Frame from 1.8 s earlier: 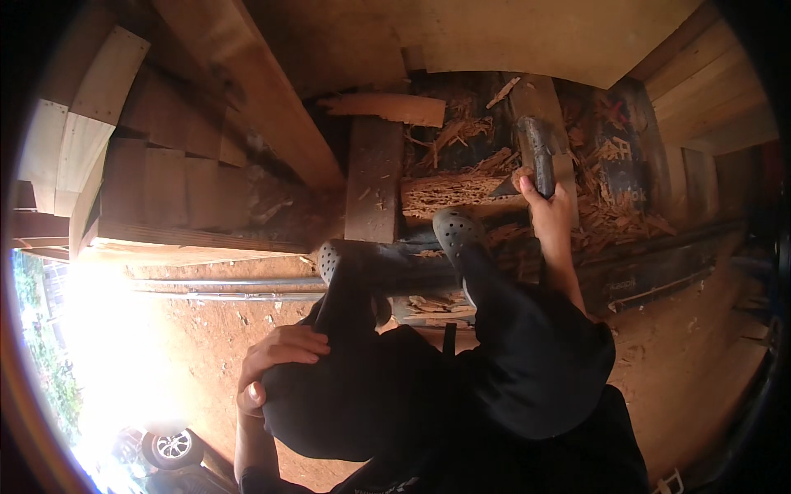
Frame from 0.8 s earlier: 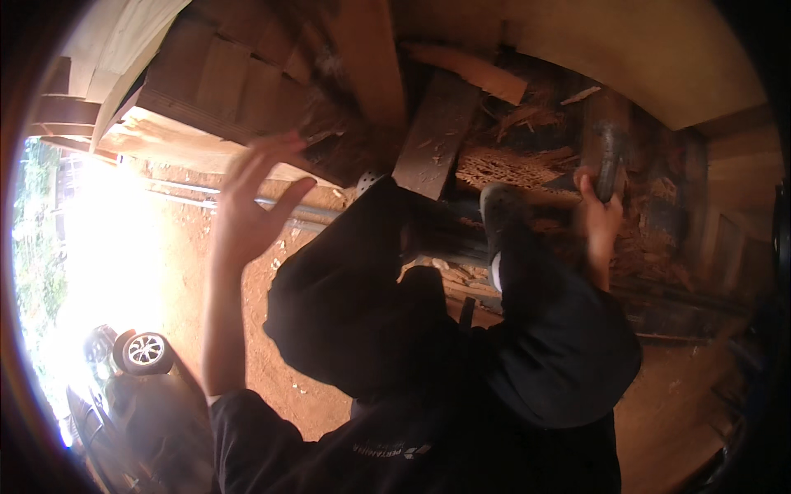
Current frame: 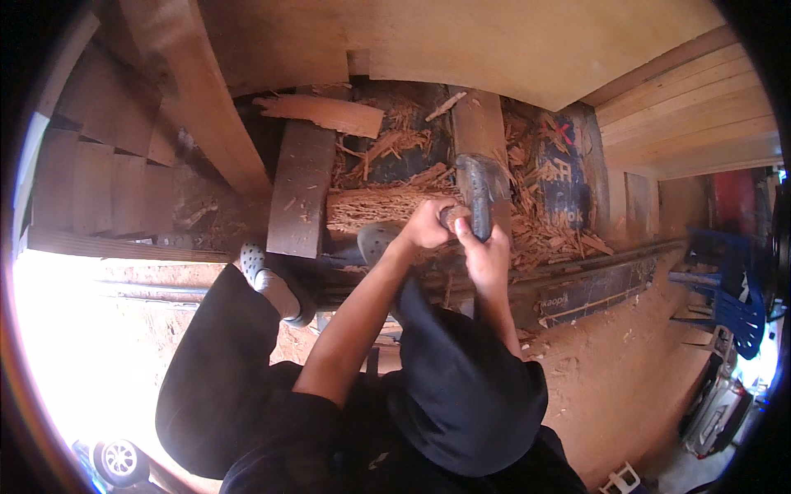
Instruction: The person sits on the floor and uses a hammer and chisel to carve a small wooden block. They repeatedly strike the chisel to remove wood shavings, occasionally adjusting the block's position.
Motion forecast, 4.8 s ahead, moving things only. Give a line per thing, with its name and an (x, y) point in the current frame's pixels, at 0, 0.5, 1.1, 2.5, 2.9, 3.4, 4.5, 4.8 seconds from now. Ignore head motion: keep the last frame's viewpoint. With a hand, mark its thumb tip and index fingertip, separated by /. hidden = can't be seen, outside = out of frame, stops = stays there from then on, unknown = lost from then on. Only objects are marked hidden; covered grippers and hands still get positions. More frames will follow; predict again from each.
claw hammer: (481, 216) (502, 266) (554, 276) (609, 340) (610, 285) (517, 245) (533, 291) (529, 306)
wooden-handled chisel: (454, 219) (443, 200) (459, 211) (453, 208) (453, 205) (454, 203) (482, 212) (440, 197)
left hand: (460, 228)/(458, 216) (466, 216)/(455, 200) (467, 222)/(457, 208) (464, 220)/(458, 206) (462, 217)/(458, 202) (465, 218)/(459, 204) (484, 215)/(482, 207) (463, 202)/(453, 197)
right hand: (459, 221)/(465, 225) (485, 272)/(486, 275) (555, 285)/(533, 286) (626, 349)/(587, 311) (613, 312)/(572, 309) (515, 257)/(511, 276) (532, 302)/(523, 318) (535, 308)/(517, 328)

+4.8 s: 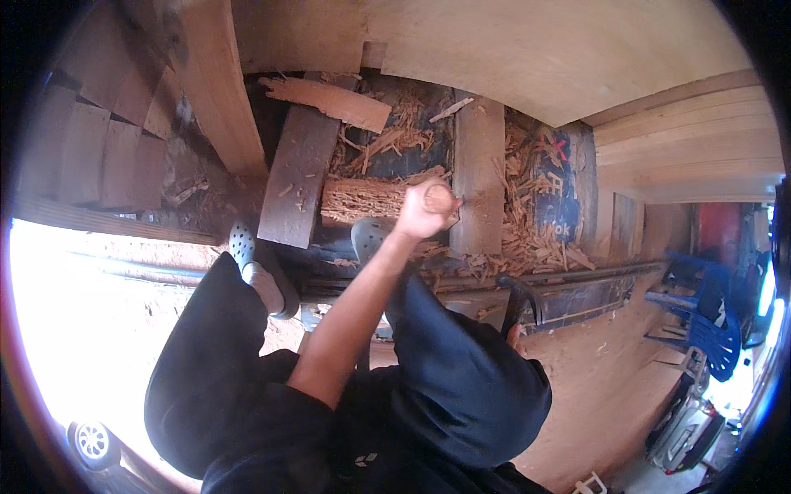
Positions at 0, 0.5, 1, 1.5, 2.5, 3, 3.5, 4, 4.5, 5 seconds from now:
claw hammer: (514, 312) (512, 316) (512, 318) (510, 316) (494, 260) (635, 380) (638, 374) (562, 314) (616, 302) (615, 334)
wooden-handled chisel: (439, 199) (418, 192) (384, 186) (423, 187) (458, 210) (460, 212) (458, 215) stops
left hand: (461, 206)/(452, 200) (446, 193)/(433, 188) (394, 173)/(385, 174) (451, 187)/(438, 180) (469, 224)/(470, 212) (476, 224)/(466, 210) (472, 226)/(464, 214) stops
right hand: (520, 315)/(500, 332) (513, 323)/(494, 339) (511, 324)/(491, 341) (512, 327)/(492, 346) (488, 272)/(483, 286) (649, 418)/(617, 377) (649, 401)/(612, 372) (540, 327)/(539, 315) (621, 320)/(583, 312) (611, 362)/(569, 339)

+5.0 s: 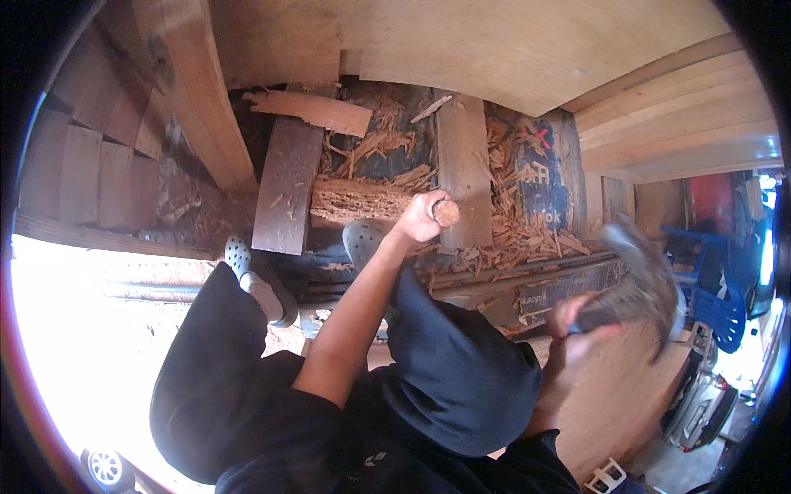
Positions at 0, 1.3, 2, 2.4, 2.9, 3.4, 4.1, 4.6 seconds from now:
claw hammer: (612, 309) (505, 300) (503, 288) (488, 268) (489, 263) (554, 234) (573, 215) (569, 215)
wooden-handled chisel: (444, 212) (458, 225) (445, 225) (444, 233) (444, 229) (447, 227) (446, 235) (446, 239)
left hand: (455, 221)/(448, 211) (468, 224)/(462, 215) (458, 225)/(451, 216) (451, 239)/(450, 215) (453, 230)/(447, 216) (460, 232)/(448, 218) (449, 241)/(447, 228) (449, 245)/(445, 230)
right hand: (611, 337)/(565, 320) (509, 310)/(493, 332) (509, 294)/(492, 323) (493, 270)/(482, 301) (494, 268)/(486, 281) (562, 227)/(544, 250) (579, 209)/(558, 247) (566, 208)/(553, 245)

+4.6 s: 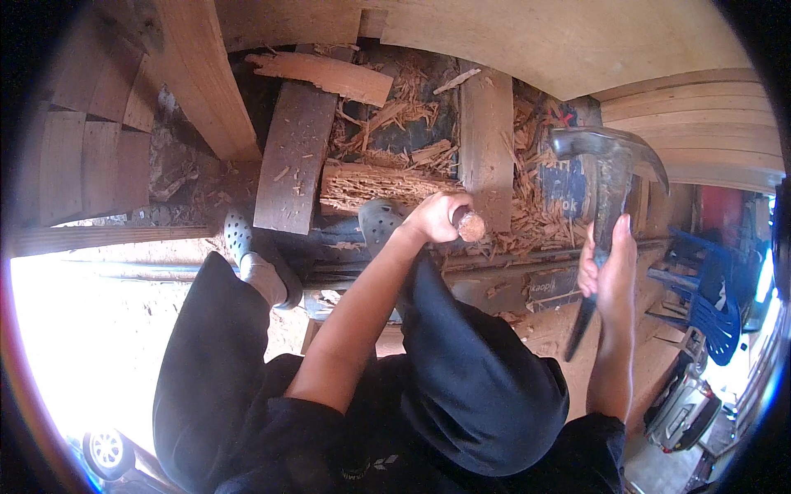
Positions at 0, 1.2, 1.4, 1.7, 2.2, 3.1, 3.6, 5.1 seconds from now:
claw hammer: (607, 222) (611, 227) (525, 272) (594, 253) (558, 289) (507, 317) (507, 318) (576, 279)
wooden-handled chisel: (466, 224) (462, 234) (451, 243) (453, 241) (441, 247) (457, 249) (470, 206) (462, 198)
left hand: (469, 230)/(465, 214) (464, 240)/(461, 221) (461, 264)/(464, 241) (460, 256)/(459, 234) (445, 257)/(449, 253) (455, 258)/(469, 240) (499, 229)/(483, 204) (472, 210)/(472, 197)
right hand: (606, 215)/(586, 250) (611, 230)/(589, 251) (521, 275)/(539, 282) (589, 262)/(581, 269) (550, 303)/(555, 304) (508, 328)/(512, 334) (508, 330)/(507, 343) (566, 290)/(558, 295)

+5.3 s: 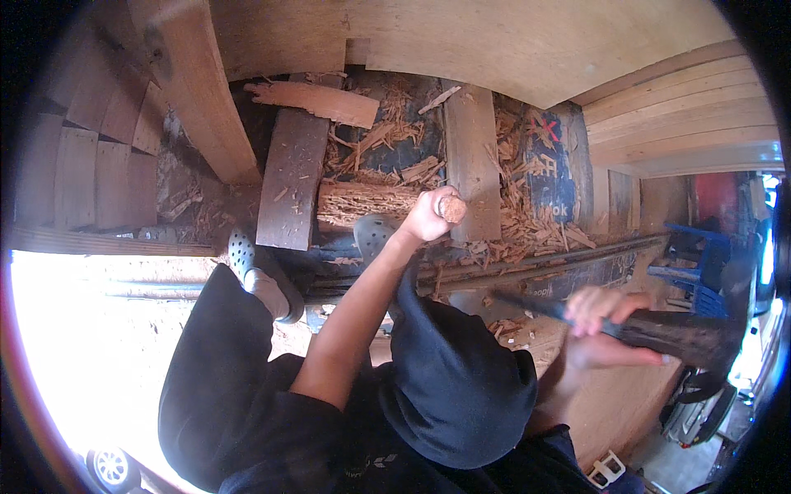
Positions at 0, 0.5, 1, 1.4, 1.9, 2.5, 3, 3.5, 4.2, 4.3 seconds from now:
claw hammer: (643, 330) (641, 332) (511, 257) (530, 270) (505, 233) (516, 213) (510, 219) (508, 223) (591, 184) (601, 179)
wooden-handled chisel: (450, 209) (450, 207) (451, 209) (449, 208) (451, 208) (455, 229) (453, 231) (452, 243) stops
left hand: (460, 220)/(457, 207) (460, 217)/(458, 206) (458, 215)/(457, 205) (461, 220)/(457, 207) (470, 220)/(458, 210) (454, 233)/(457, 219) (456, 241)/(459, 228) (453, 243)/(455, 230) (454, 253)/(453, 237) (454, 251)/(453, 236)
right hand: (655, 372)/(615, 319) (661, 366)/(611, 332) (511, 269)/(501, 292) (536, 274)/(518, 300) (505, 243)/(508, 258) (528, 209)/(540, 221) (520, 221)/(538, 225) (522, 206)/(537, 222) (571, 198)/(570, 212) (578, 191)/(571, 207)

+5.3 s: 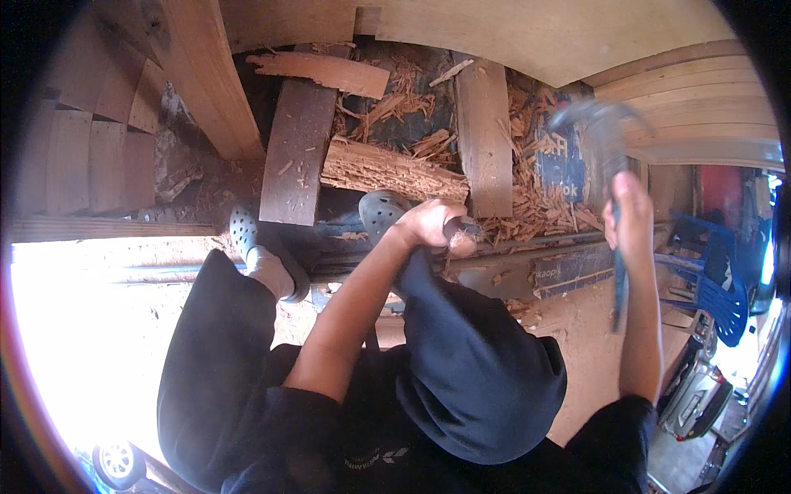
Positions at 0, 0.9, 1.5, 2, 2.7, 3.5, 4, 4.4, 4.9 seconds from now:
claw hammer: (614, 179) (601, 218) (555, 260) (544, 279) (521, 263) (561, 230) (545, 210) (512, 213) (493, 269)
wooden-handled chisel: (456, 235) (452, 233) (458, 232) (468, 186) (455, 178) (460, 179) stops
rough, pitted wooden block: (394, 173) (396, 173) (396, 173) (387, 192) (385, 185) stops
left hand: (452, 237)/(458, 223) (454, 242)/(452, 225) (464, 236)/(462, 220) (469, 204)/(472, 187) (470, 190)/(469, 179) (472, 192)/(468, 180) (471, 192)/(473, 179) (472, 192)/(473, 177) (476, 199)/(466, 177)
right hand: (614, 181)/(598, 195) (592, 220)/(568, 228) (557, 274)/(563, 273) (537, 296)/(539, 295) (502, 273)/(518, 263) (548, 256)/(571, 224) (543, 224)/(558, 209) (520, 235)/(535, 214) (495, 282)/(501, 274)

